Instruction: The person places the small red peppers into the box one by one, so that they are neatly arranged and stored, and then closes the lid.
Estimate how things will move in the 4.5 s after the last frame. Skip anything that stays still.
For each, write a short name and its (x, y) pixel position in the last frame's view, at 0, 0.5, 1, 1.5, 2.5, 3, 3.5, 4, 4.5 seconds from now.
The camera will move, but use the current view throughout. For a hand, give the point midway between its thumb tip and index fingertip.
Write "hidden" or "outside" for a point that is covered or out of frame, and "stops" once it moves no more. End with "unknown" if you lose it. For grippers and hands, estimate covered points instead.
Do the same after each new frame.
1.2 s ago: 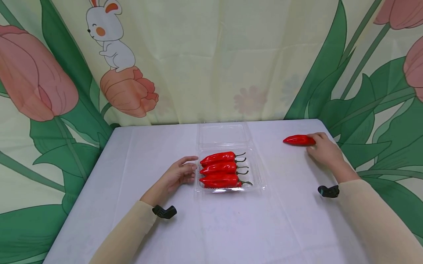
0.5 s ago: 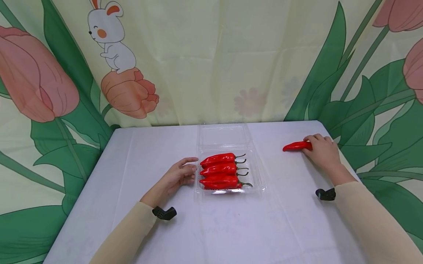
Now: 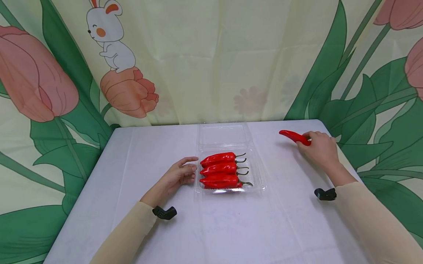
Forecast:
small red pepper: (295, 137) (295, 137) (288, 137) (273, 148) (243, 168) stops
right hand: (305, 142) (305, 137) (299, 136) (281, 146) (257, 162) (253, 167) (249, 172) stops

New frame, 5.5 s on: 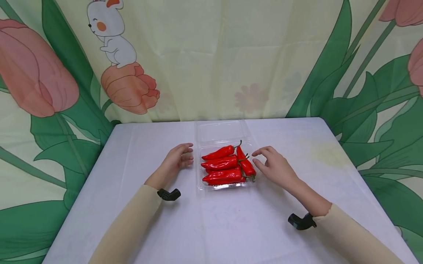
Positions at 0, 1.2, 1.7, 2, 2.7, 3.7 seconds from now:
clear plastic box with hinged lid: (227, 157) (228, 152) (231, 154) (232, 160) (232, 167) (232, 168)
left hand: (193, 145) (195, 127) (195, 129) (197, 140) (202, 169) (202, 191)
right hand: (256, 160) (260, 128) (268, 128) (270, 140) (268, 172) (267, 194)

